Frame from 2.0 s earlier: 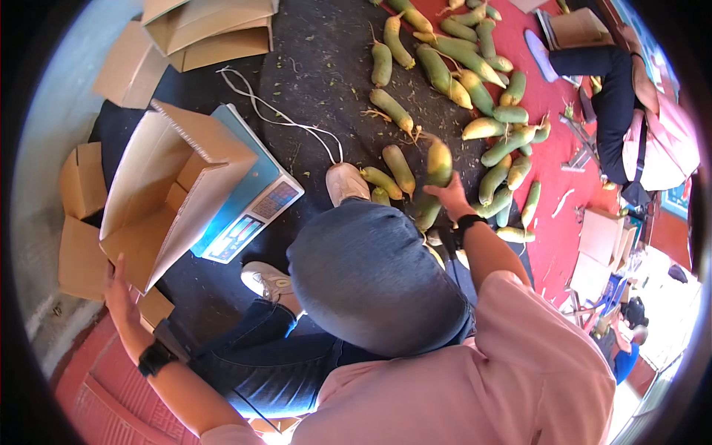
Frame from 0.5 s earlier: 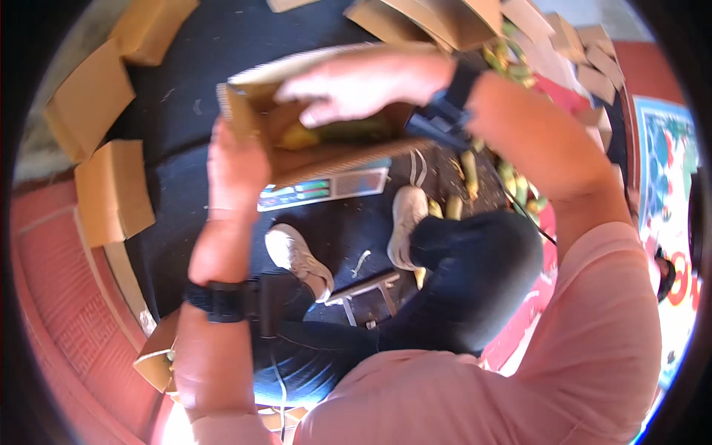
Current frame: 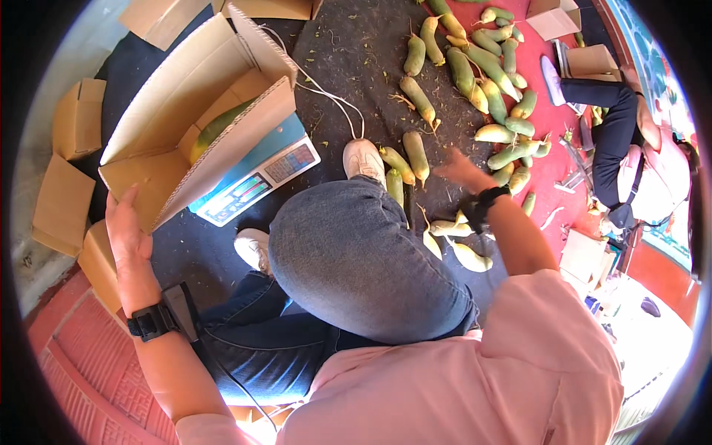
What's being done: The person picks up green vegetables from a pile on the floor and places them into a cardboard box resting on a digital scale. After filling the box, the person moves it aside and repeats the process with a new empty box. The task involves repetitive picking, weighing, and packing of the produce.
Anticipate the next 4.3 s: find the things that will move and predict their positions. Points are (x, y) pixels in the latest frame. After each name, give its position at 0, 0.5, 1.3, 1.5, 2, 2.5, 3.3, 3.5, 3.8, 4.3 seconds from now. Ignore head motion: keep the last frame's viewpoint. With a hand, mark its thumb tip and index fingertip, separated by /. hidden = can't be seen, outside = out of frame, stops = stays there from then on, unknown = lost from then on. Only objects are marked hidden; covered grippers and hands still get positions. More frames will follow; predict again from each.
open cardboard box: (198, 122) (198, 122) (208, 133) (213, 115) (212, 118) (208, 113) (202, 122) stops
slender green and yellow radish: (395, 187) (393, 194) (198, 124) (204, 132) (207, 123) stops
left hand: (133, 184)/(131, 171) (126, 184)/(126, 174) (147, 197)/(139, 183) (151, 179)/(142, 166) (148, 186)/(136, 172) (134, 173)/(134, 165) (107, 180)/(96, 176) (111, 184)/(101, 179) (111, 175)/(96, 173) (147, 190)/(139, 185)
right hand: (434, 170)/(445, 149) (388, 228)/(401, 209) (265, 121)/(214, 74) (219, 132)/(217, 104) (236, 93)/(236, 91) (447, 12)/outside (446, 216)/(458, 219) (452, 220)/(453, 222) (501, 211)/(487, 219) outside

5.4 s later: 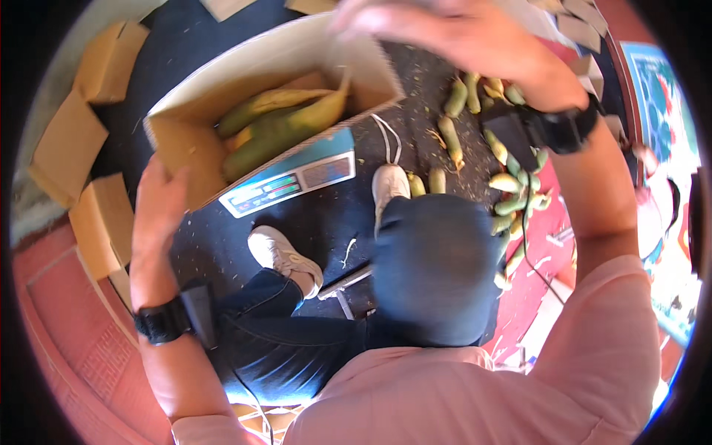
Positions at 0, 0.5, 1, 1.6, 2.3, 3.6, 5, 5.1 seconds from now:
open cardboard box: (273, 111) (273, 111) (273, 111) (273, 111) (273, 111) (270, 94) (270, 104) (270, 104)
green and yellow radish: (463, 261) (463, 261) (479, 263) (457, 297) (641, 149) (253, 111) hidden hidden
green radish with thin root: (459, 290) (459, 290) (459, 290) (454, 287) (554, 86) (252, 100) hidden hidden
left hand: (183, 166)/(178, 152) (142, 137)/(148, 147) (125, 167)/(131, 171) (117, 176)/(115, 176) (180, 156)/(177, 146) (184, 170)/(175, 150) (151, 163)/(135, 157) (152, 160)/(139, 150)
right hand: (375, 25)/(330, 0) (460, 262)/(457, 265) (450, 271)/(449, 270) (442, 311)/(447, 295) (604, 191)/(583, 109) (305, 97)/(287, 76) (413, 201)/(445, 169) (412, 197)/(443, 167)

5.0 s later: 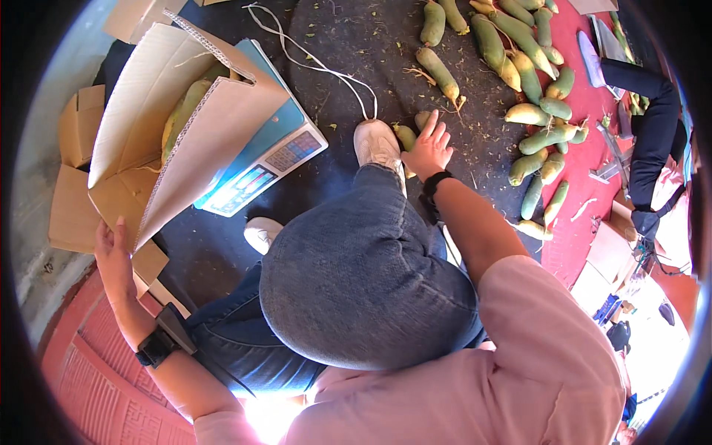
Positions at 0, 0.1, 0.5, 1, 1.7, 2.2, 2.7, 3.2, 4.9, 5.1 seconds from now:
large curved green and yellow radish: (451, 245) (451, 245) (451, 245) (457, 219) outside (191, 133) (198, 148) (195, 134) stops
small curved green radish: (405, 137) (406, 133) (453, 127) (461, 120) (461, 120) (461, 120) (461, 120) hidden (462, 116) (446, 112)
short green radish: (424, 121) (423, 120) (468, 119) (487, 113) stops
left hand: (119, 220)/(112, 215) (118, 218)/(112, 209) (119, 216)/(113, 208) (118, 212)/(114, 204) (118, 212)/(111, 204) (106, 225)/(109, 218) (132, 219)/(136, 225) (94, 219)/(81, 212) (95, 225)/(80, 221) (79, 236)/(62, 233)
right hand: (410, 156)/(440, 111) (408, 152)/(437, 109) (460, 148)/(485, 121) (454, 216)/(467, 201) unknown

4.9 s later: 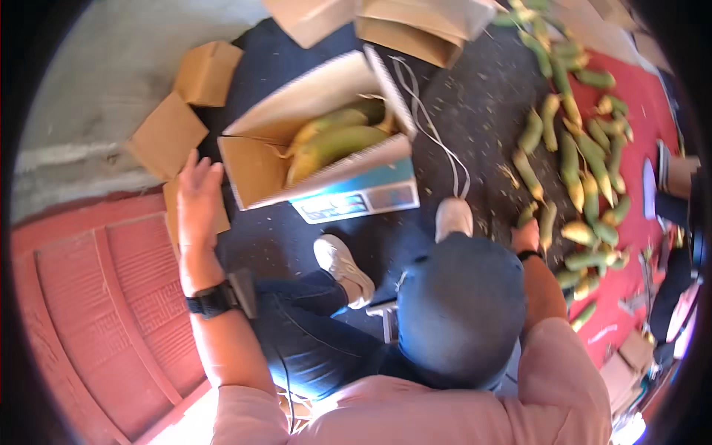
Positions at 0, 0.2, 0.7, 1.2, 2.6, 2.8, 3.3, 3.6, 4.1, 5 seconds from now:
open cardboard box: (317, 133) (317, 133) (317, 133) (317, 133) (317, 133) (317, 133) (327, 126) (310, 140) (221, 264) (237, 292)
small curved green radish: (526, 216) (515, 209) (279, 138) (293, 142) (304, 131) (304, 131) (304, 131) (304, 131) (304, 131) hidden
left hand: (213, 167)/(192, 154) (198, 165)/(175, 152) (191, 171)/(168, 158) (169, 184)/(153, 168) (192, 180)/(176, 169) (172, 183)/(166, 169) (269, 161)/(264, 160) (257, 196)/(259, 192) (199, 301)/(196, 293) (201, 232)/(200, 225)
right hand: (513, 228)/(529, 221) (519, 206)/(527, 200) (309, 135)/(293, 115) (290, 131)/(307, 121) (561, 175)/(554, 153) (540, 163)/(534, 141) (401, 96)/(412, 89) (381, 103)/(379, 97) (241, 250)/(252, 245) (402, 7)/outside

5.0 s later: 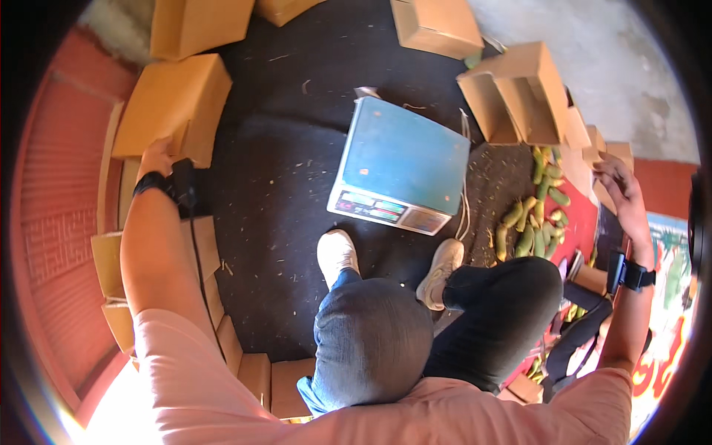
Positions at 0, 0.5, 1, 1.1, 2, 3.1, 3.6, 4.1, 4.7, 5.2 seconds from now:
open cardboard box: (174, 111) (255, 65) (493, 142) (482, 150) (460, 160) (461, 160) (468, 168) (465, 163) (468, 169) (468, 169)
thick knobbly green and yellow radish: hidden (532, 258) (532, 258) (532, 258) (529, 255) (565, 171) (417, 179) (439, 181) stops
long tapered green and yellow radish: hidden (546, 260) (546, 260) (546, 260) (546, 260) (546, 260) (546, 260) (546, 260) (536, 253) (528, 253)
left hand: (177, 139)/(179, 130) (214, 106)/(220, 102) (432, 160)/(434, 154) (429, 167)/(433, 162) (471, 117)/(457, 90) (410, 138)/(407, 106) (418, 155)/(405, 114) (404, 148)/(406, 110) (379, 72)/(355, 81) (408, 35)/(366, 36)
right hand: (605, 182)/(600, 164) (562, 296)/(563, 285) (528, 307)/(528, 300) (521, 313)/(520, 306) (511, 277)/(521, 280) (575, 222)/(582, 170) (451, 202)/(435, 177) (557, 195)/(553, 184) (534, 263)/(543, 257) (525, 266)/(537, 257)

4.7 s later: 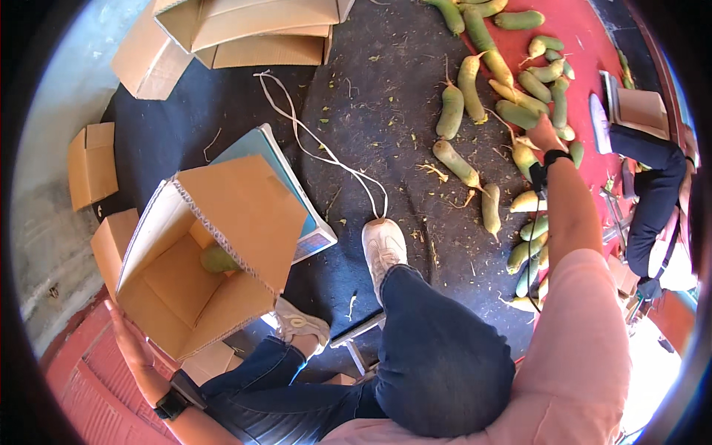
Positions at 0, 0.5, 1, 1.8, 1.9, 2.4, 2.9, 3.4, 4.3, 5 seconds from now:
open cardboard box: (206, 254) (206, 254) (206, 254) (201, 245) (197, 245) (199, 244) (199, 244) (199, 244) (212, 222) (189, 232)
long tapered green and yellow radish: (523, 117) (504, 134) (183, 254) (217, 220) (209, 223) (216, 235) (216, 235) (216, 235) (216, 235) hidden
green radish with yellow tip: (525, 160) (525, 160) (525, 160) (525, 160) (525, 160) (525, 160) (524, 159) (515, 158) (265, 220) (215, 243)
left hand: (109, 302)/(123, 285) (83, 321)/(91, 302) (124, 315)/(118, 300) (164, 320)/(163, 313) (161, 320)/(161, 314) (152, 317)/(152, 311) (102, 308)/(97, 298) (110, 309)/(103, 297) (157, 306)/(158, 296) (133, 304)/(126, 295)
right hand: (531, 130)/(540, 112) (514, 152)/(524, 127) (305, 298)/(186, 189) (236, 215)/(223, 193) (223, 213)/(220, 198) (461, 89)/(423, 32) (521, 172)/(530, 151) (519, 156)/(530, 142) (210, 268)/(193, 243) (535, 206)/(534, 208)

